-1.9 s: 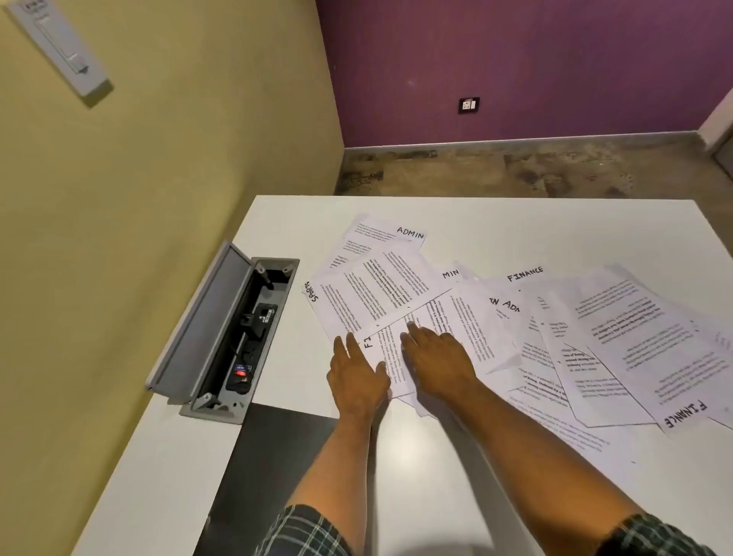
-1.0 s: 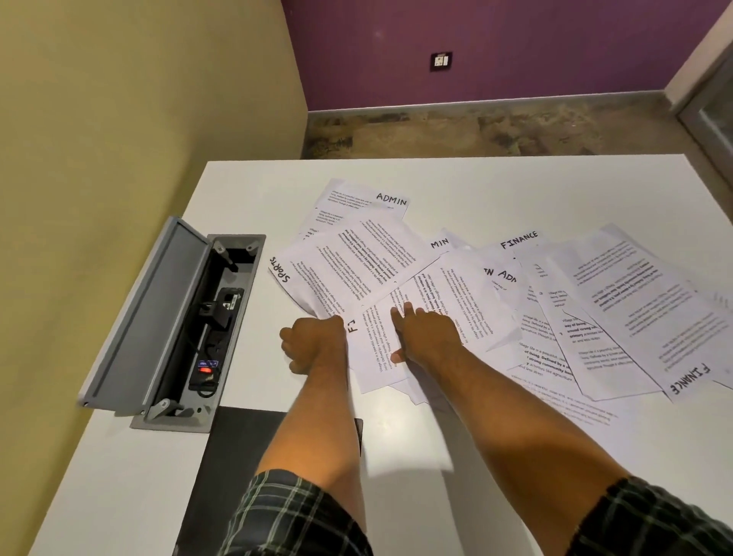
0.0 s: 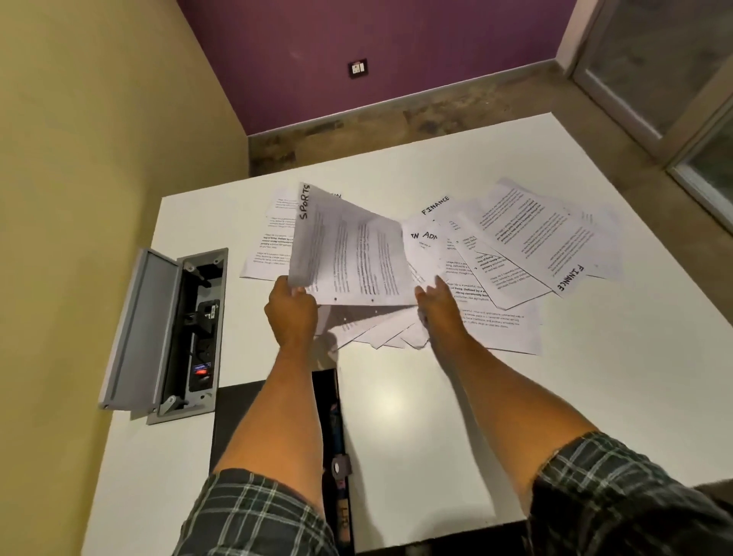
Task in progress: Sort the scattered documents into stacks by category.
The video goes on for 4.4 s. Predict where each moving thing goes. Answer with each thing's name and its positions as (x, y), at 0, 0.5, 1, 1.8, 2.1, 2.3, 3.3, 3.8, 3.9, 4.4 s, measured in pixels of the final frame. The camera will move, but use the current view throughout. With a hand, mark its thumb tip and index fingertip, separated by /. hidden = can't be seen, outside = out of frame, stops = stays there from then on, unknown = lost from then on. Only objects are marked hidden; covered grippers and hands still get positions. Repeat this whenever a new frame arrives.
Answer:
white sheet labeled SPORTS: (349, 254) (428, 351) (456, 362) (426, 361) (423, 361) (428, 353) (440, 352) (441, 340) (433, 335) (425, 330)
pair of white sheets labeled FINANCE: (536, 234) (536, 234) (536, 234) (536, 234) (536, 234) (536, 234) (542, 233) (540, 236) (536, 251) (537, 279)
left hand: (298, 293)/(302, 288) (360, 330)/(357, 326) (409, 366)/(406, 369) (389, 408)/(395, 402) (379, 410)/(380, 403) (383, 398)/(386, 394) (397, 389)/(397, 385) (395, 377)/(397, 373) (390, 374)/(391, 370) (386, 377)/(384, 370)
right hand: (411, 288)/(436, 277) (458, 331)/(470, 311) (485, 339)/(482, 335) (509, 314)/(503, 293) (503, 309)/(516, 273) (505, 300)/(514, 271) (503, 308)/(514, 272) (542, 325)/(534, 309) (538, 335)/(528, 322) (517, 352)/(511, 318)

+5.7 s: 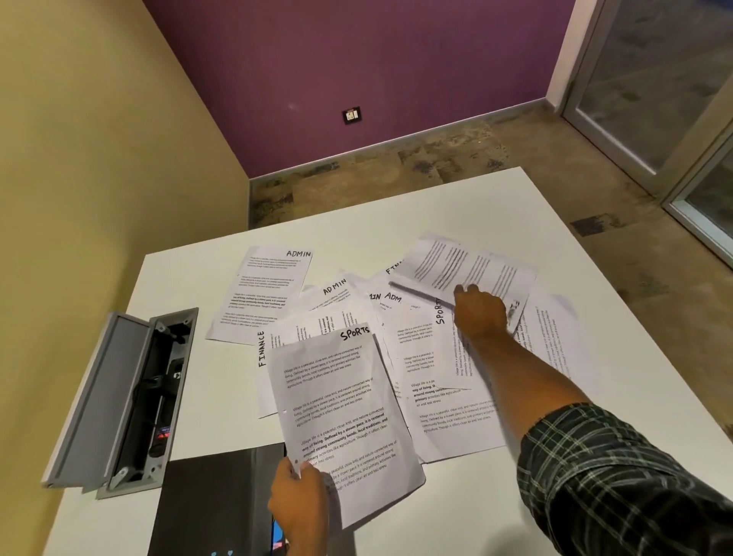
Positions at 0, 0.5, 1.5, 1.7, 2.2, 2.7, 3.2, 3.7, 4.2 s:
white sheet labeled SPORTS: (344, 422) (351, 425) (348, 422) (349, 429) (345, 450) (374, 464) (362, 466) (329, 455) (334, 405)
pair of white sheets labeled FINANCE: (463, 275) (490, 215) stops
white sheet labeled SPORTS: (504, 344) (504, 344) (501, 336) (502, 342) (507, 371) (538, 429) (468, 433) (401, 454) (391, 466)
left hand: (304, 467)/(307, 461) (311, 464)/(311, 461) (303, 463)/(309, 457) (300, 467)/(309, 461) (292, 488)/(301, 491) (318, 493)/(328, 498) (309, 503)/(317, 507) (318, 499)/(329, 483) (334, 477)/(346, 480)
right hand: (469, 307)/(466, 299) (460, 339)/(477, 314) (471, 351)/(476, 294) (473, 347)/(479, 311) (507, 344)/(507, 328) (506, 411)/(501, 376) (445, 380)/(438, 366) (412, 394)/(433, 383) (410, 446)/(417, 416)

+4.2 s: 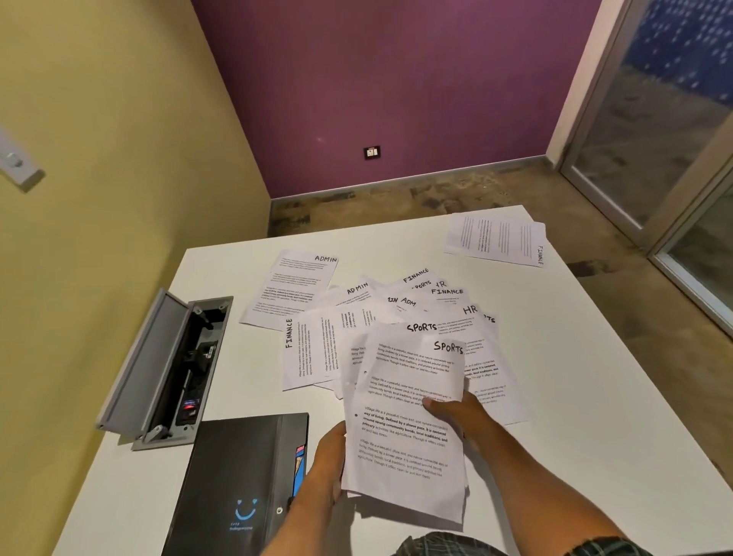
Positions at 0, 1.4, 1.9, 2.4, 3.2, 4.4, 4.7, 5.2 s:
white sheet labeled SPORTS: (361, 373) (296, 395) (247, 378) (265, 356) (313, 380) (307, 376) (301, 371) (299, 368)
white sheet labeled SPORTS: (408, 422) (367, 427) (325, 393) (339, 376) (372, 416) (367, 411) (361, 411) (316, 394)
white sheet labeled HR: (479, 367) (464, 353) (441, 344) (404, 354) (413, 384) stops
white sheet labeled SPORTS: (491, 326) (491, 326) (491, 326) (491, 326) (459, 347) (461, 337) (485, 305) (368, 395)
left hand: (359, 429)/(366, 437) (324, 436)/(321, 431) (283, 418)/(276, 415) (298, 400)/(297, 394) (324, 419)/(324, 417) (322, 418)/(325, 412) (315, 413)/(316, 409) (325, 409)/(332, 411)
right hand: (424, 409)/(429, 390) (454, 404)/(453, 397) (428, 379)/(415, 364) (396, 409)/(392, 389) (450, 392)/(482, 387) (494, 373)/(497, 374) (505, 353)/(509, 353) (408, 423)/(406, 413)

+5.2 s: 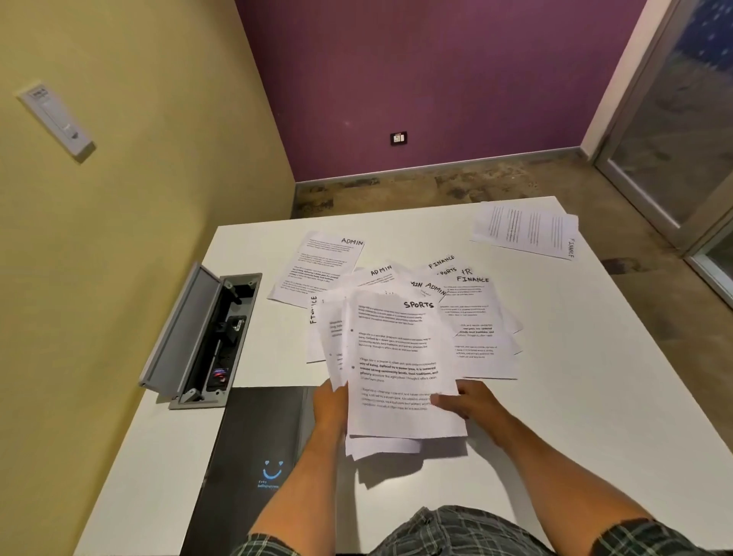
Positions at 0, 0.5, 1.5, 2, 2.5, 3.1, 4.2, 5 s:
white sheet labeled SPORTS: (403, 365) (420, 366) (423, 311) (419, 305) (407, 287) (402, 285) (409, 308) (404, 363)
white sheet labeled SPORTS: (447, 273) (447, 273) (447, 273) (447, 273) (447, 273) (443, 271) (468, 241) (432, 302)
left hand: (352, 382)/(359, 385) (368, 392)/(385, 392) (391, 357)/(386, 352) (382, 355)/(380, 358) (383, 349)/(373, 350) (380, 350)/(372, 348) (383, 352)/(374, 353) (361, 346)/(365, 348)
right hand: (432, 401)/(429, 392) (441, 366)/(445, 347) (440, 346)/(442, 332) (465, 300)/(473, 280) (446, 288)/(452, 262) (439, 292)/(450, 265) (475, 203)/(478, 206) (448, 217)/(446, 218)

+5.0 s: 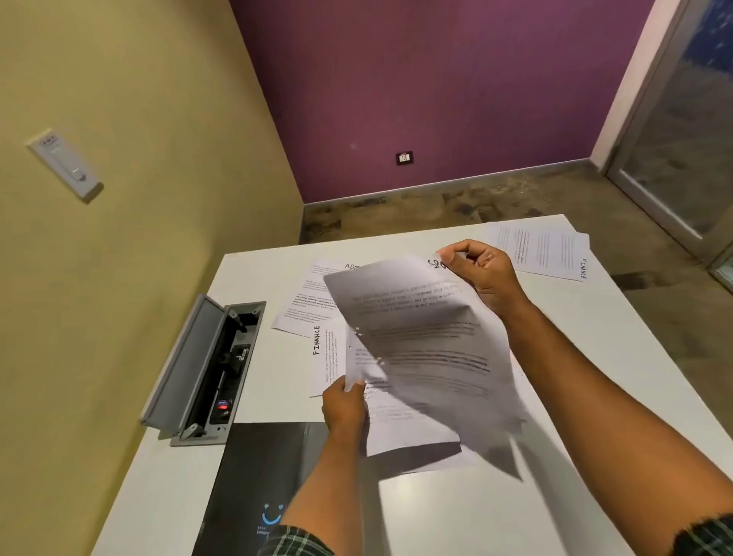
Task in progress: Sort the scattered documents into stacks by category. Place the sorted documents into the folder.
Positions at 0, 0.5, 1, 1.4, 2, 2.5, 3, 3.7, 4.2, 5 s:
white sheet labeled SPORTS: (395, 418) (365, 375) hidden hidden hidden hidden hidden hidden hidden hidden
white sheet labeled SPORTS: (429, 344) (425, 403) (433, 435) (427, 397) (425, 417) (417, 418) (421, 437) (432, 445) (439, 444) (411, 376)
black expanding folder with blue dividers: (266, 495) (266, 495) (266, 495) (266, 495) (266, 495) (266, 495) (266, 495) (264, 510) (261, 505) (313, 446)
left hand: (361, 383)/(366, 386) (374, 407)/(379, 412) (375, 404)/(394, 422) (396, 401)/(393, 388) (382, 423)/(381, 425) (330, 447)/(331, 467) (320, 554)/(285, 503) (314, 532)/(288, 487) (297, 510)/(287, 480) (323, 438)/(311, 408)
right hand: (443, 254)/(441, 255) (471, 309)/(478, 314) (453, 390)/(452, 375) (447, 367)/(451, 343) (452, 412)/(455, 398) (443, 420)/(447, 403) (446, 433)/(449, 417) (457, 439)/(459, 419) (463, 438)/(466, 418) (436, 369)/(441, 353)

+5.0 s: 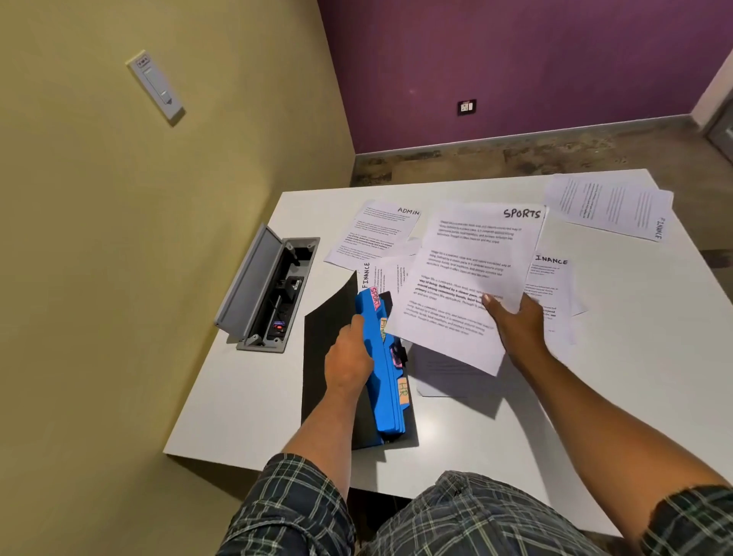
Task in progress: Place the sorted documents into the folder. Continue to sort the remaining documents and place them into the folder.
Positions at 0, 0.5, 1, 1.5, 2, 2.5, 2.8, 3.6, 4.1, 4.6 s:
white sheet labeled HR: (449, 373) (449, 373) (449, 373) (449, 373) (449, 373) (449, 373) (449, 373) (449, 373) (449, 373) (464, 330)
white sheet labeled SPORTS: (470, 284) (404, 335) (387, 341) (380, 347) (375, 384) (354, 357) (354, 357) hidden hidden hidden
black expanding folder with blue dividers: (355, 369) (352, 374) (352, 370) (356, 372) (365, 376) (359, 370) (342, 367) (329, 400) stops
left hand: (372, 350)/(363, 323) (373, 343)/(358, 317) (359, 336)/(340, 311) (368, 337)/(348, 313) (370, 341)/(351, 305) (357, 340)/(344, 312) (339, 339)/(334, 317) (388, 387)/(391, 380) (433, 427)/(423, 385) (435, 427)/(425, 400)
right hand: (486, 299)/(493, 287) (431, 333)/(431, 324) (419, 347)/(421, 332) (388, 329)/(391, 319) (378, 353)/(377, 356) (382, 367)/(382, 347) (382, 380)/(377, 358) (454, 369)/(449, 352) (488, 386)/(523, 378) (491, 379)/(506, 375)

